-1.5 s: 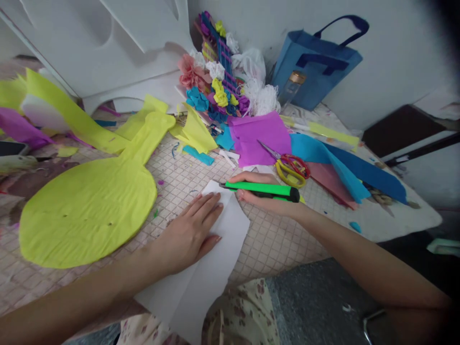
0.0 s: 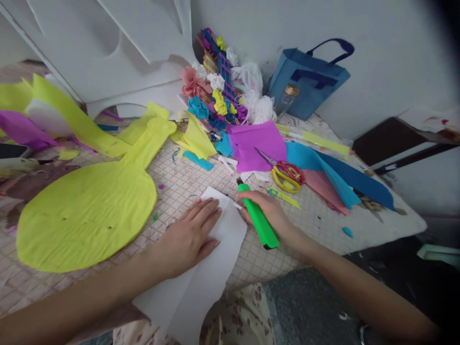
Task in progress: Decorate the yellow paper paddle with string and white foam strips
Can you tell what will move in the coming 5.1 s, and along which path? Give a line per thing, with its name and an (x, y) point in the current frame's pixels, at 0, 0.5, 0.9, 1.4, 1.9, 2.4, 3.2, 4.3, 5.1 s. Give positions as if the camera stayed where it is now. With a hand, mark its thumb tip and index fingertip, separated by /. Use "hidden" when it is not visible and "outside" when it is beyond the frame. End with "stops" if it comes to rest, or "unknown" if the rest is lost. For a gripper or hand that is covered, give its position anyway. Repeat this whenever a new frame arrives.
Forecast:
green utility knife: (257, 217) (256, 177) (247, 187) (247, 188) (246, 184) (248, 187) (262, 198) (256, 193) (248, 188)
right hand: (242, 207)/(237, 200) (237, 171)/(225, 164) (224, 186)/(218, 179) (224, 187)/(219, 182) (221, 187)/(216, 182) (224, 190)/(218, 184) (237, 200)/(231, 195) (235, 185)/(229, 171) (225, 190)/(218, 183)

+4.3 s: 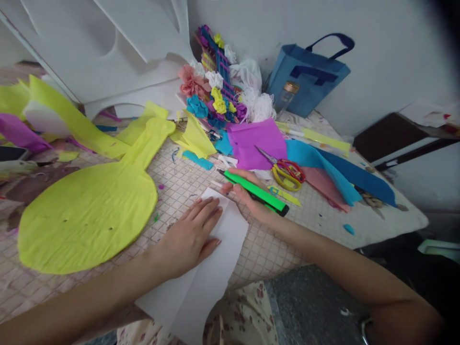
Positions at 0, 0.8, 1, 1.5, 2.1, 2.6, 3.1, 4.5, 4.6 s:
green utility knife: (256, 192) (249, 187) (247, 188) (245, 187) (248, 191) (261, 200) (293, 209) (274, 183) (273, 186)
white foam strip: (221, 186) hidden hidden hidden hidden (217, 177) stops
white foam strip: hidden hidden hidden hidden hidden hidden (211, 202) (227, 174) (227, 174)
left hand: (218, 239)/(224, 215) (218, 239)/(223, 215) (218, 240)/(223, 215) (219, 239)/(223, 214) (218, 239)/(223, 215) (218, 238)/(223, 216) (218, 238)/(223, 215) (216, 208)/(219, 191) (213, 217)/(218, 202)
right hand: (235, 185)/(229, 170) (225, 189)/(218, 182) (224, 189)/(216, 181) (221, 191)/(214, 184) (225, 195)/(217, 188) (235, 203)/(227, 194) (264, 210)/(255, 205) (252, 173)/(246, 161) (249, 177)/(243, 164)

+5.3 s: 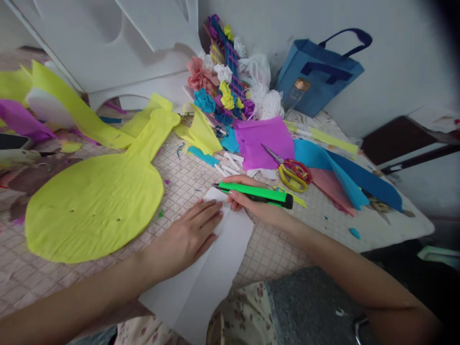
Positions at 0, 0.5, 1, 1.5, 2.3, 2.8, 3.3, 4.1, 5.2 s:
green utility knife: (255, 193) (254, 193) (252, 189) (258, 195) (288, 216) (288, 213) (269, 205) (243, 173) (255, 192)
white foam strip: (223, 172) (223, 172) (223, 172) (223, 172) (223, 172) (223, 172) (223, 172) (194, 153) (182, 148)
white foam strip: hidden hidden hidden hidden hidden hidden (223, 192) (212, 175) (206, 172)
right hand: (229, 193)/(223, 184) (227, 193)/(221, 184) (226, 192)/(219, 183) (232, 197)/(225, 188) (257, 217)/(249, 204) (261, 205)/(255, 190) (243, 198)/(238, 182) (225, 168)/(217, 158) (230, 194)/(221, 184)

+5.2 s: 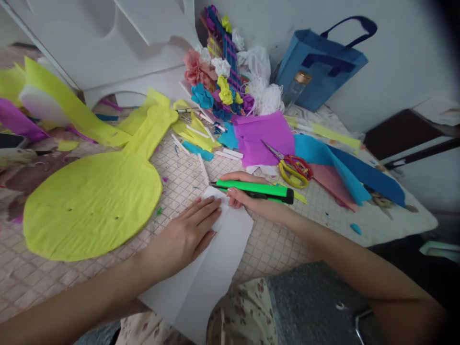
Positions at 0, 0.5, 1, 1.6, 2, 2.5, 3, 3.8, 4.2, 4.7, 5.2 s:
green utility knife: (254, 189) (251, 187) (252, 188) (277, 205) (309, 219) (263, 195) (259, 187) (251, 190) (249, 190) (247, 190) (259, 198)
white foam strip: hidden hidden hidden hidden (228, 195) (219, 190) (220, 189) hidden hidden hidden (228, 177)
right hand: (229, 191)/(220, 182) (225, 190)/(217, 181) (227, 193)/(218, 185) (251, 207)/(240, 198) (275, 219)/(264, 210) (241, 190)/(232, 180) (233, 185)/(224, 176) (224, 192)/(217, 184) (222, 193)/(215, 186) (222, 194)/(214, 188) (233, 200)/(224, 193)

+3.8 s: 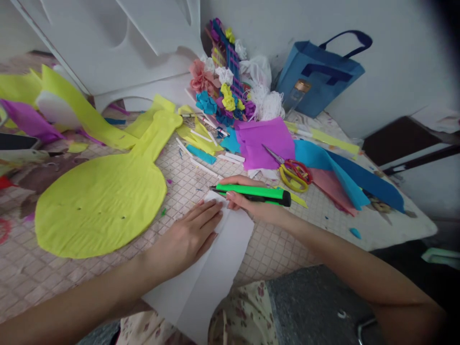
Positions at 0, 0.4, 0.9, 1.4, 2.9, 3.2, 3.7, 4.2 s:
green utility knife: (252, 193) (250, 192) (249, 192) (260, 200) (293, 205) (274, 177) (296, 170) (309, 169)
white foam sheet: (203, 267) (203, 267) (203, 268) (204, 267) (203, 267) (203, 266) (204, 258) (112, 54)
white foam strip: hidden hidden hidden hidden (240, 201) (237, 178) (255, 186) (255, 186)
left hand: (215, 233)/(225, 216) (216, 234)/(225, 217) (216, 232)/(225, 218) (217, 233)/(226, 219) (215, 233)/(226, 218) (212, 229)/(223, 213) (206, 247)/(197, 215) outside
right hand: (227, 194)/(219, 187) (225, 195)/(218, 188) (225, 196)/(217, 190) (236, 202)/(226, 196) (274, 199)/(263, 189) (259, 170)/(249, 162) (286, 159)/(274, 153) (300, 157)/(287, 150)

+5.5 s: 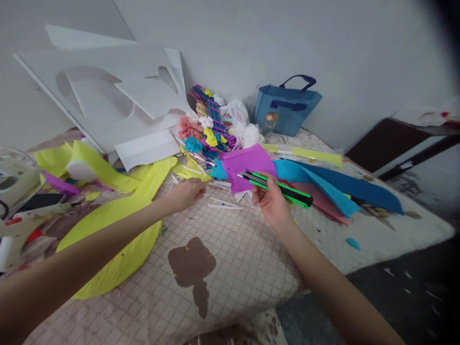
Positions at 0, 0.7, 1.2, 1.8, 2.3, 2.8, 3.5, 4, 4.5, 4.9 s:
green utility knife: (278, 188) (278, 188) (278, 188) (277, 188) (277, 188) (279, 188) (262, 166) (266, 174) stops
left hand: (200, 192)/(203, 194) (214, 200)/(216, 198) (189, 163)/(190, 166) (176, 182)/(178, 183) (208, 184)/(210, 182) (202, 165)/(203, 167) (210, 206)/(211, 205) (204, 207)/(207, 209) (204, 203)/(207, 201) (209, 200)/(209, 200)
right hand: (269, 179)/(259, 176) (270, 179)/(260, 175) (270, 179)/(259, 175) (269, 179)/(259, 176) (269, 180)/(258, 176) (270, 180)/(259, 175) (253, 158)/(244, 156) (257, 165)/(247, 163) (256, 165)/(248, 164) (259, 163)/(251, 162)

